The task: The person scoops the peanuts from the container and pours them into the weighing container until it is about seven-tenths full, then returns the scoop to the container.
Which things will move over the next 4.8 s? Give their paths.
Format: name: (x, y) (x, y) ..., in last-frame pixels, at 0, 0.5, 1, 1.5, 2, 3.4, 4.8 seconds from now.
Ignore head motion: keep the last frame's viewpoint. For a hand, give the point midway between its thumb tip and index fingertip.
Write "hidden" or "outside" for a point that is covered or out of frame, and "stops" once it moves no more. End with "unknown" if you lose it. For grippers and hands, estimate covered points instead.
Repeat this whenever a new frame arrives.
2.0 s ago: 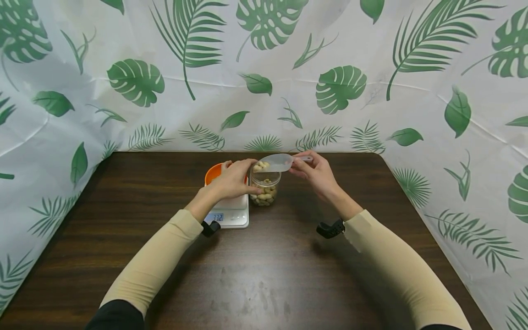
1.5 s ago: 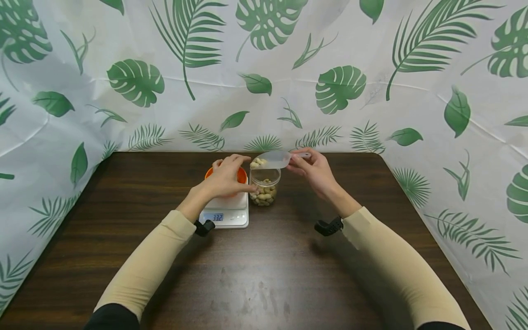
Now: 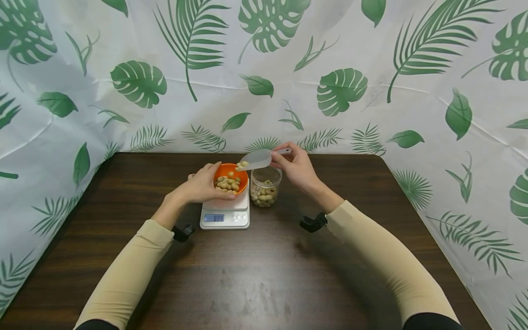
translucent plastic scoop: (260, 159) (262, 157) (272, 156) (277, 156) (277, 160) (266, 170) (264, 172)
left hand: (237, 177) (237, 178) (237, 177) (250, 174) (263, 173) (269, 176) (271, 176)
right hand: (282, 153) (285, 151) (294, 149) (300, 149) (296, 153) (275, 165) (276, 164)

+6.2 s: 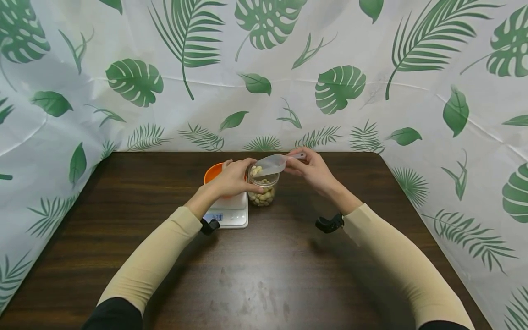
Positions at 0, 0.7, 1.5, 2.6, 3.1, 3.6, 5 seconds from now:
translucent plastic scoop: (273, 164) (275, 164) (273, 160) (257, 163) (260, 162) (274, 159) (267, 172)
scoopful of peanuts: (257, 171) (257, 169) (255, 164) (238, 174) hidden hidden hidden
left hand: (270, 176) (270, 176) (248, 173) (231, 179) stops
right hand: (296, 158) (300, 160) (298, 155) (278, 156) (283, 154) (298, 151) (283, 166)

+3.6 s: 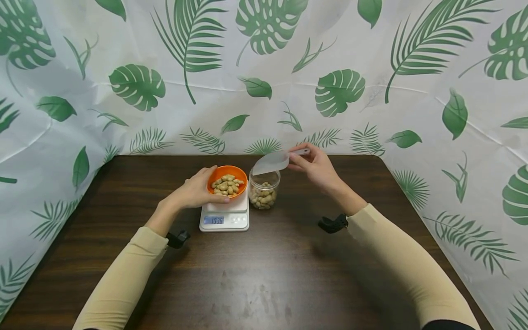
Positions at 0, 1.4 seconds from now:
translucent plastic scoop: (275, 161) (268, 175)
right hand: (299, 153) (284, 168)

